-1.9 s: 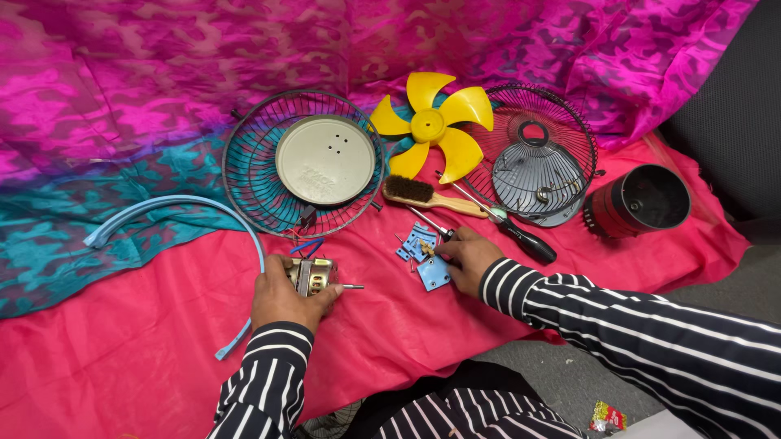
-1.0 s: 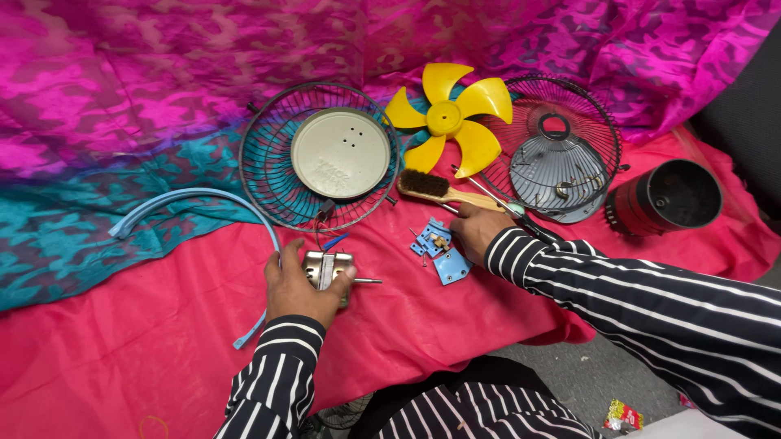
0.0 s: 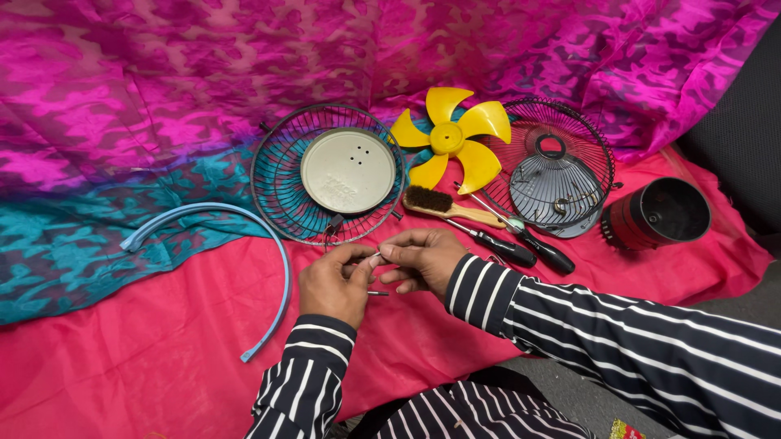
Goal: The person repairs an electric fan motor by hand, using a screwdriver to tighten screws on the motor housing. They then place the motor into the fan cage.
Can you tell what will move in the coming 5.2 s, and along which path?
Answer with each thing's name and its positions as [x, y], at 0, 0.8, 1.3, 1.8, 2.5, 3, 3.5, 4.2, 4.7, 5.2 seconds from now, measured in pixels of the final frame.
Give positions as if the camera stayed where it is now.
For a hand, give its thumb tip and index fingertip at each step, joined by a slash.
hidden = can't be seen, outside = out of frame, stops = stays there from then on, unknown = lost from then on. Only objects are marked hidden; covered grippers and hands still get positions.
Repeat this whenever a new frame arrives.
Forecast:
small silver screw: [375, 259] [361, 265] [357, 265] [354, 273] hidden hidden hidden hidden hidden hidden
left hand: [374, 258]/[371, 251] [352, 258]/[355, 261] [347, 261]/[342, 261] [334, 258]/[339, 274] [325, 264]/[318, 262] [331, 269]/[328, 264] [330, 269]/[327, 268] [331, 272]/[333, 266] [333, 280]/[329, 267] [334, 292]/[322, 266]
right hand: [390, 247]/[384, 248] [375, 260]/[370, 258] [370, 259]/[364, 258] [365, 267]/[360, 265] [376, 279]/[375, 275] [369, 275]/[369, 272] [355, 276]/[356, 266] stops

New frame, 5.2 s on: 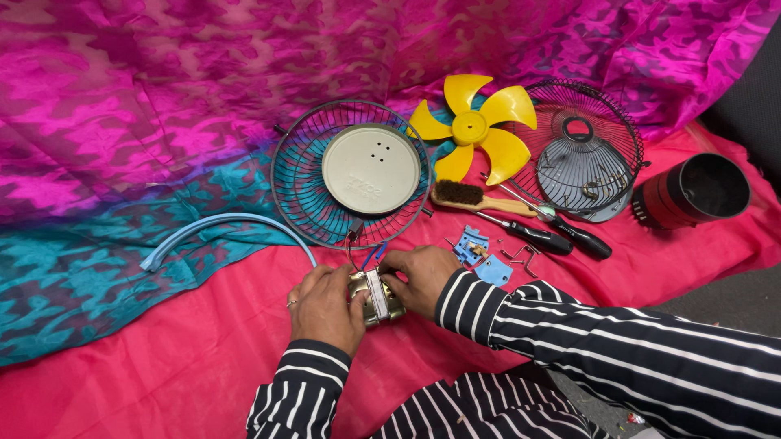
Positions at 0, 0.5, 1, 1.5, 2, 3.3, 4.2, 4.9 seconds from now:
left hand: [362, 294]/[349, 269] [367, 292]/[360, 271] [359, 273]/[358, 265] [361, 276]/[358, 267] [359, 276]/[352, 279] [364, 303]/[356, 274] [371, 300]/[350, 271] [354, 292]/[352, 282]
right hand: [385, 279]/[385, 268] [388, 278]/[383, 269] [388, 276]/[385, 271] [388, 276]/[386, 267] [383, 274]/[385, 266] [375, 296]/[381, 281] [376, 281]/[379, 272] [375, 280]/[379, 270]

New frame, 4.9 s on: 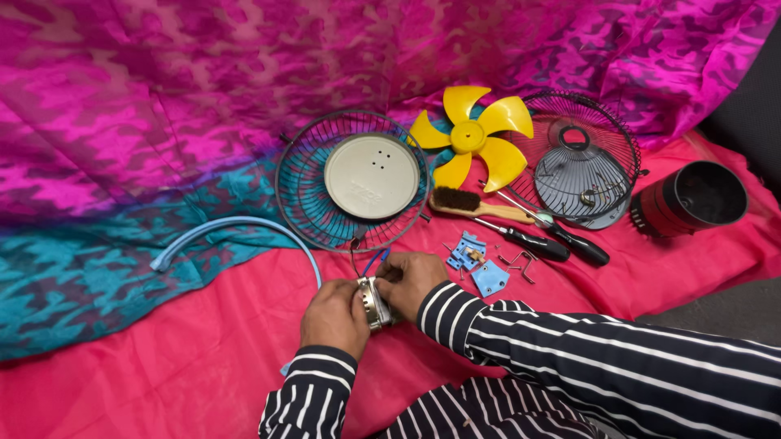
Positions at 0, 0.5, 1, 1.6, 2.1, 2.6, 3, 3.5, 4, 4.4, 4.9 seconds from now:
short black-handled screwdriver: [521, 237] [521, 237] [521, 237] [521, 237] [521, 237] [521, 237] [521, 237] [521, 237] [521, 237] [546, 241] [562, 233]
left hand: [357, 294]/[356, 285] [366, 281]/[359, 279] [359, 283]/[351, 284] [363, 281]/[357, 285] [382, 289]/[365, 279] [382, 289]/[367, 277] [383, 290]/[366, 277] [374, 285]/[359, 276] stops
right hand: [379, 283]/[382, 273] [382, 283]/[387, 273] [387, 286]/[396, 273] [389, 279]/[394, 281] [389, 279]/[393, 277] [392, 283]/[400, 276] [391, 279]/[396, 273] [513, 252]/[518, 230] [537, 237]/[549, 224] [544, 248]/[551, 229] [551, 234]/[553, 223]

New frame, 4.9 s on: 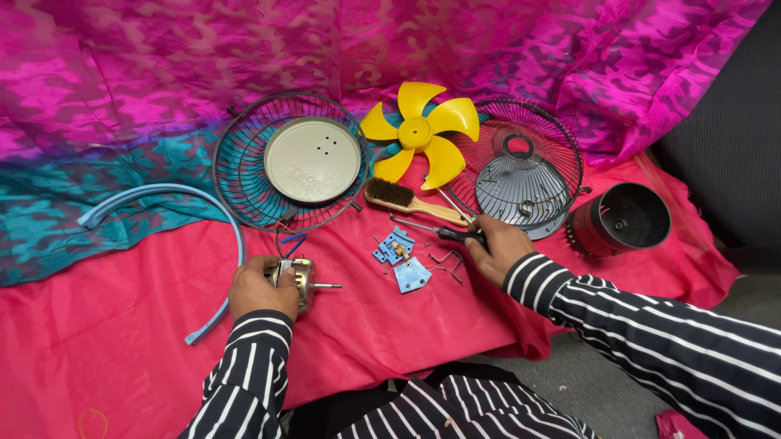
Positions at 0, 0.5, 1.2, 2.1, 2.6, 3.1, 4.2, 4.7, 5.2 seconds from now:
short black-handled screwdriver: [444, 233] [403, 248] [361, 261] [366, 268] [364, 271] stops
right hand: [469, 239]/[475, 229] [442, 250]/[437, 253] [401, 267]/[402, 257] [400, 286]/[398, 273] stops

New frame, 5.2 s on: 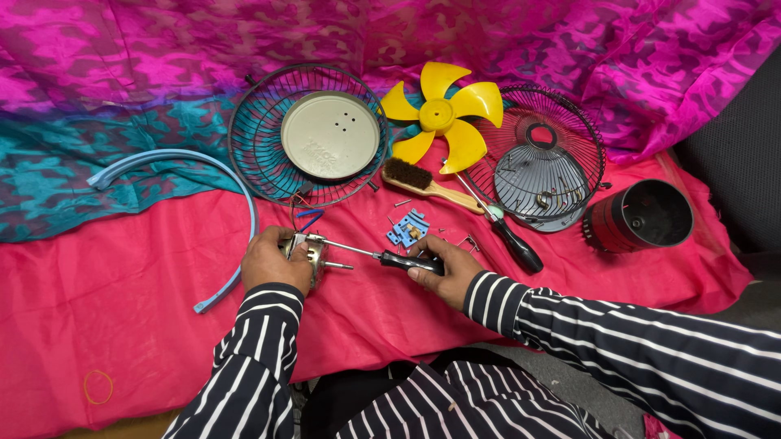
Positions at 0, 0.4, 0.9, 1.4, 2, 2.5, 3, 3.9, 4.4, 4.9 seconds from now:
right hand: [411, 274]/[411, 260] [413, 275]/[416, 254] [406, 290]/[406, 282] [404, 295]/[408, 271] [408, 289]/[405, 261] [411, 285]/[413, 260] [412, 264]/[416, 250] [413, 246]/[416, 253] [407, 258]/[418, 252] [411, 246]/[416, 249]

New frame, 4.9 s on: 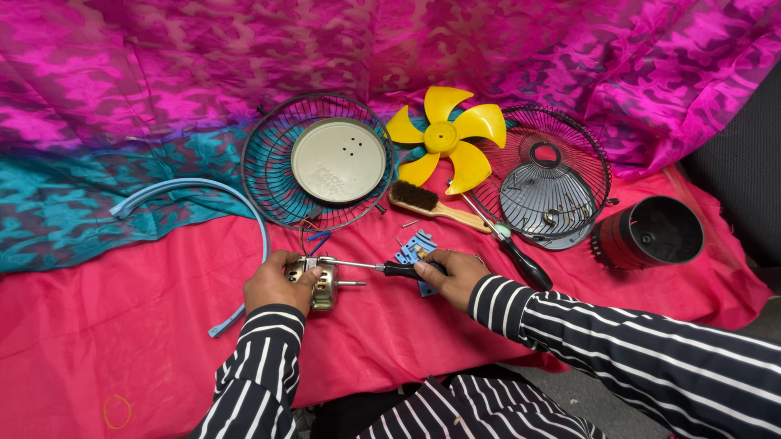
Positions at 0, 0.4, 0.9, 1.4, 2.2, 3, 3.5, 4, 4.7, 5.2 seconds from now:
short black-handled screwdriver: [389, 268] [386, 266] [387, 266] [386, 265] [385, 262] [385, 261] [383, 263] [384, 258] stops
left hand: [316, 272]/[295, 258] [315, 271]/[295, 259] [316, 273]/[294, 255] [292, 264]/[291, 258] [291, 269]/[289, 265] stops
right hand: [418, 266]/[424, 269] [415, 275]/[423, 261] [416, 279]/[422, 263] [415, 277]/[421, 261] [415, 267]/[415, 253] [416, 267]/[414, 251] [415, 271]/[413, 252] [415, 268]/[415, 246] [413, 254]/[412, 243] [412, 251]/[410, 238]

